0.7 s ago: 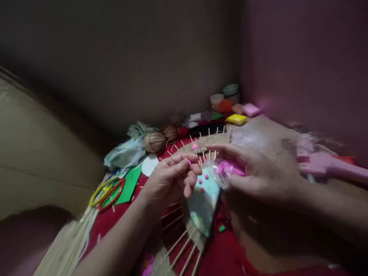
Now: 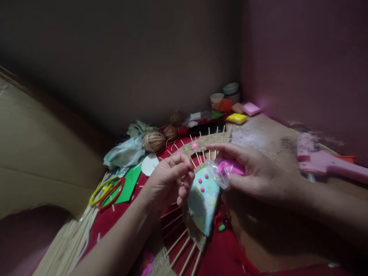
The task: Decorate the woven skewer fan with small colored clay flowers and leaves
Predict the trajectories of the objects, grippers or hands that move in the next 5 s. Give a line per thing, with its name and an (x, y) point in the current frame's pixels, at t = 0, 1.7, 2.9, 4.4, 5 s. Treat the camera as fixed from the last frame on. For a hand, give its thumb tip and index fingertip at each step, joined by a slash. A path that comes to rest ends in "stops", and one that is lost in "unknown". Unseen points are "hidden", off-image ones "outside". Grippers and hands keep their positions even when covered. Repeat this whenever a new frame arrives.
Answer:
pink clay in clear plastic bag: (229, 169) (230, 168) (224, 172) (221, 185) (224, 176)
left hand: (189, 165)/(191, 169) (213, 185)/(221, 186) (211, 180)/(213, 177) (211, 198)/(206, 199) (189, 167)/(186, 170)
right hand: (231, 174)/(204, 149) (228, 171)/(206, 148) (226, 178)/(201, 150) (223, 190)/(196, 155) (225, 181)/(199, 149)

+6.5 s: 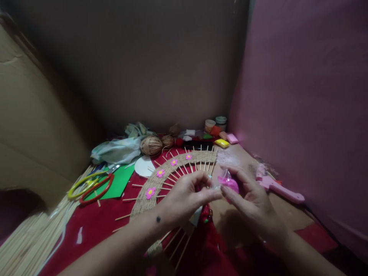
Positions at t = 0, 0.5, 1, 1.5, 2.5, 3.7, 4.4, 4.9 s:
pink clay in clear plastic bag: (228, 184) (223, 195) (223, 199) (221, 208) (225, 132) (215, 137) stops
left hand: (223, 194)/(216, 193) (213, 194)/(208, 202) (214, 193)/(211, 201) (216, 199)/(210, 207) (190, 165)/(189, 165) (194, 164)/(188, 162) (200, 165)/(198, 163) (204, 169)/(199, 166)
right hand: (223, 185)/(221, 167) (223, 180)/(222, 186) (224, 180)/(224, 188) (219, 194)/(223, 201) (225, 119)/(226, 122) (223, 153)/(216, 152) stops

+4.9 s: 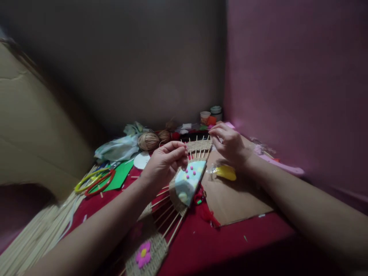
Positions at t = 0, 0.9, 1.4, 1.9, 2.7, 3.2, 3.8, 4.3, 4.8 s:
small pink clay ball: (186, 146) (179, 141) hidden hidden hidden hidden hidden hidden hidden
left hand: (187, 149)/(184, 147) (178, 145)/(178, 143) (182, 133)/(179, 134) (202, 126)/(200, 129) (208, 141)/(210, 140) (211, 142)/(214, 142) (210, 141)/(210, 140) (209, 141)/(209, 143) (209, 142)/(211, 143)

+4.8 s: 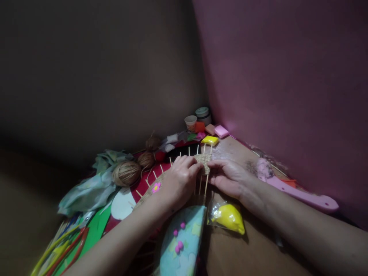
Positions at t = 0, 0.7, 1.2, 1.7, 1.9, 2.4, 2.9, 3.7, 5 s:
small pink clay ball: (183, 225) hidden hidden (198, 166) (201, 164) (201, 164) (201, 165) (202, 165) hidden
left hand: (202, 170)/(204, 169) (188, 202)/(193, 208) (183, 223)/(183, 226) (195, 164)/(196, 165) (200, 160)/(201, 160) (201, 160)/(203, 162) (200, 161)/(203, 164) (200, 165)/(205, 164) (204, 164)/(204, 168)

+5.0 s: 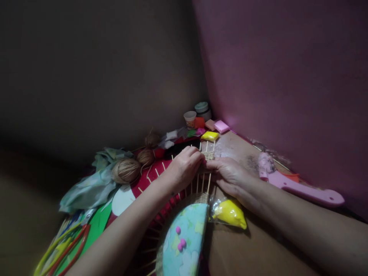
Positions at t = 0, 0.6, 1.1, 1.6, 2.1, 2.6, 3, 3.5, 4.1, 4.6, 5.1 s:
woven skewer fan: (160, 232) (161, 232) (161, 232) (161, 232) (160, 234) (161, 237) (161, 242) (162, 242) (162, 240) (162, 236) (162, 236)
small pink clay ball: (178, 230) (178, 230) (178, 230) (178, 230) (178, 230) (178, 230) (180, 230) (181, 229) (196, 188) (204, 164) (205, 165)
left hand: (203, 160)/(204, 164) (202, 158)/(204, 162) (201, 159)/(203, 159) (203, 157)/(203, 161) (200, 165)/(202, 165) (199, 166)/(201, 168) (187, 222)/(190, 226) (179, 227)/(181, 233) (196, 167)/(198, 168) (201, 165)/(202, 166) (200, 172)/(206, 168)
right hand: (200, 165)/(209, 162) (200, 165)/(209, 162) (203, 167)/(208, 162) (202, 167)/(209, 162) (205, 159)/(207, 157) (202, 160)/(204, 160) (204, 159)/(204, 157) (206, 157)/(208, 156) (206, 163)/(209, 160) stops

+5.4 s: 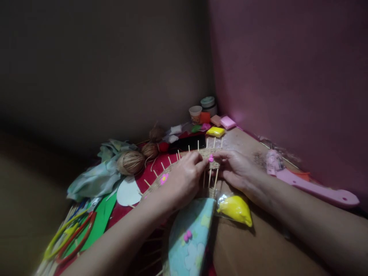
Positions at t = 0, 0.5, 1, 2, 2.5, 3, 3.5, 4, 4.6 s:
woven skewer fan: (166, 226) (166, 229) (166, 234) (166, 227) (166, 223) stops
small pink clay ball: (189, 234) hidden hidden (204, 159) stops
small pink clay ball: (186, 238) hidden hidden (203, 156) (206, 156) stops
left hand: (204, 168)/(213, 164) (194, 193)/(197, 196) (192, 238)/(190, 237) (203, 156)/(204, 156) (205, 156)/(207, 156) (200, 163)/(209, 158) (199, 157)/(201, 153) (208, 151)/(208, 144) (207, 153)/(210, 146)

